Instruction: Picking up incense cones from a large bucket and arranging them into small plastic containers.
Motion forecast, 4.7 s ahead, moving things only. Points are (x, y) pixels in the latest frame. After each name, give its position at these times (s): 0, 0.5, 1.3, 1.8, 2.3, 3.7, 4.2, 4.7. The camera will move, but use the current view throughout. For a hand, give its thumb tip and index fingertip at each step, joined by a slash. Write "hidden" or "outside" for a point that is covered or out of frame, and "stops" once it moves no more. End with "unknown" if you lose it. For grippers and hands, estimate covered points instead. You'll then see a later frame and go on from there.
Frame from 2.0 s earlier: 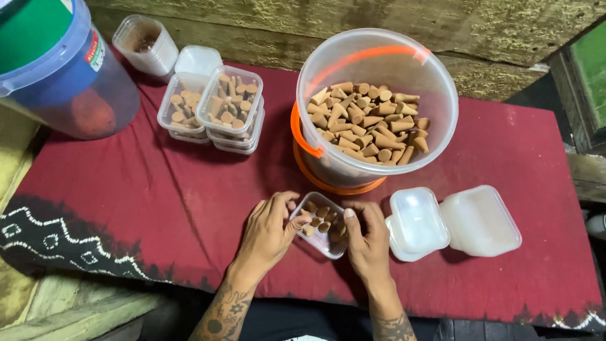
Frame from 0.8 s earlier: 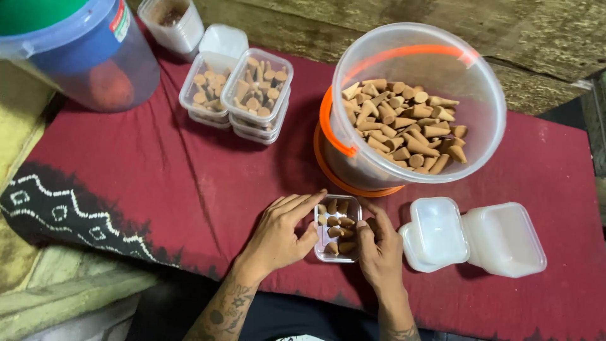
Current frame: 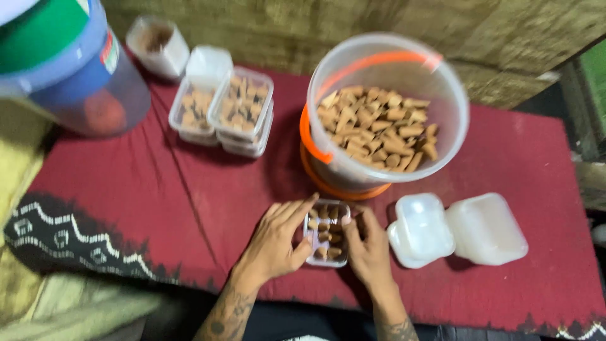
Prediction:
small clear plastic container of cones: (328, 233) (323, 234) (317, 247) (317, 247) (317, 247) (317, 247) (317, 247) (308, 228)
large clear bucket with orange handle: (381, 116) (381, 116) (383, 117) (388, 152) (389, 159) (384, 120) stops
tan incense cone: hidden hidden hidden hidden hidden (403, 247) (361, 239) hidden
left hand: (309, 240)/(317, 196) (307, 235)/(309, 192) (365, 202)/(370, 166) (353, 249)/(363, 233) (355, 265)/(365, 247) (358, 197)/(368, 170) (324, 229)/(316, 178) (311, 267)/(302, 191)
right hand: (347, 218)/(346, 210) (347, 218)/(346, 212) (414, 197)/(422, 181) (386, 120)/(386, 113) (382, 127)/(381, 118) (419, 258)/(423, 251) (377, 247)/(378, 241) (317, 236)/(327, 246)

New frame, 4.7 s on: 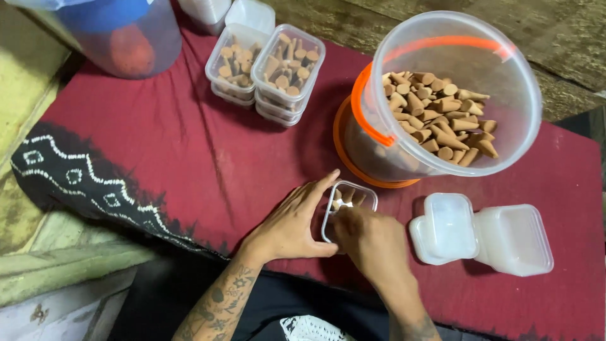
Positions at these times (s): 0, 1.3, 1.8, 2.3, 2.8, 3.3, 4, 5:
small clear plastic container of cones: (347, 210) (356, 218) (361, 219) (357, 220) (359, 217) (365, 216) (357, 225) (356, 232)
left hand: (333, 249)/(336, 171) (338, 250)/(340, 180) (339, 256)/(341, 181) (339, 255)/(335, 176) (339, 236)/(344, 184) (335, 216)/(337, 191) (333, 251)/(347, 194) (326, 208)/(332, 202)
right hand: (341, 220)/(350, 232) (372, 225)/(370, 214) (372, 226)/(377, 203) (373, 226)/(378, 201) (375, 226)/(383, 200) (371, 228)/(385, 200) (384, 223)/(379, 207) (384, 222)/(374, 215)

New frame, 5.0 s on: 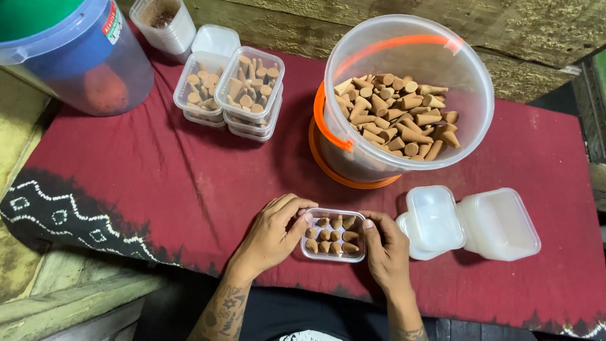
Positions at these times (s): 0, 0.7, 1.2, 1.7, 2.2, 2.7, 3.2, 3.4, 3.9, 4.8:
small clear plastic container of cones: (333, 235) (334, 234) (333, 223) (336, 222) (337, 228) (338, 228) (338, 229) (337, 223) (336, 224) (331, 226)
left hand: (307, 215)/(314, 208) (325, 270)/(325, 203) (318, 244)/(316, 192) (311, 239)/(316, 191) (312, 244)/(319, 194) (316, 235)/(319, 194) (327, 266)/(323, 194) (319, 252)/(322, 192) (311, 234)/(314, 190) (322, 255)/(322, 200)
right hand: (368, 222)/(359, 216) (366, 221)/(358, 210) (368, 223)/(363, 225) (362, 226)/(360, 243) (364, 229)/(365, 221) (363, 229)/(363, 202) (364, 232)/(366, 201) (363, 230)/(367, 201) (365, 229)/(367, 206) (337, 248)/(356, 202)

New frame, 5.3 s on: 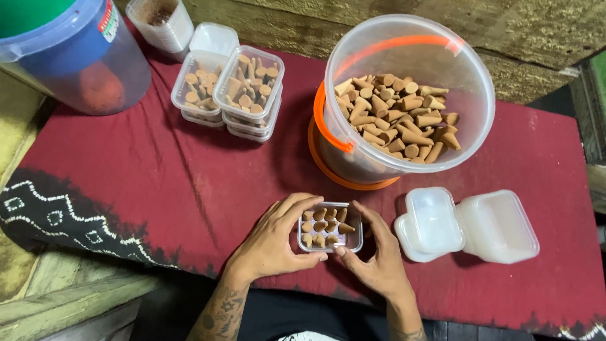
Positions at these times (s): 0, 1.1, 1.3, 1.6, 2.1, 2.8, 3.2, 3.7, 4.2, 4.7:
left hand: (323, 259)/(323, 199) (325, 260)/(321, 199) (326, 260)/(323, 200) (325, 255)/(323, 199) (323, 259)/(329, 213) (332, 257)/(328, 207) (329, 259)/(331, 215) (331, 259)/(326, 206) (330, 259)/(326, 208) (329, 259)/(330, 220)
right hand: (337, 246)/(355, 204) (353, 236)/(351, 218) (355, 232)/(355, 222) (345, 249)/(349, 221) (336, 252)/(338, 225) (334, 253)/(339, 215) (337, 253)/(342, 215) (340, 246)/(348, 209) (353, 230)/(355, 223) (340, 243)/(340, 224)

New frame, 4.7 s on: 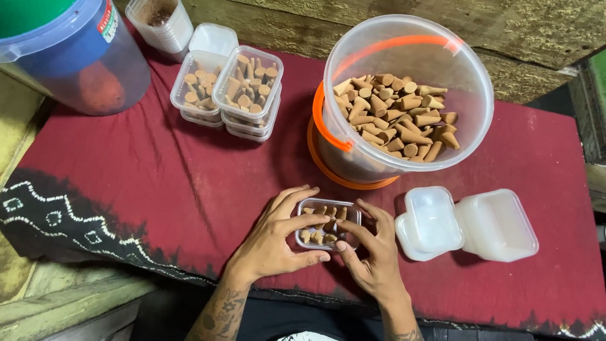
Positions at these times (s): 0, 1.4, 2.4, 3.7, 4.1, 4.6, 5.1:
left hand: (328, 257)/(330, 219) (330, 258)/(330, 212) (321, 238)/(308, 229) (331, 254)/(328, 222) (325, 252)/(317, 229) (297, 252)/(318, 236) (302, 255)/(325, 236)
right hand: (340, 242)/(339, 223) (345, 235)/(348, 208) (349, 235)/(354, 224) (359, 237)/(353, 222) (361, 234)/(356, 227) (346, 258)/(342, 241) (349, 254)/(341, 239)

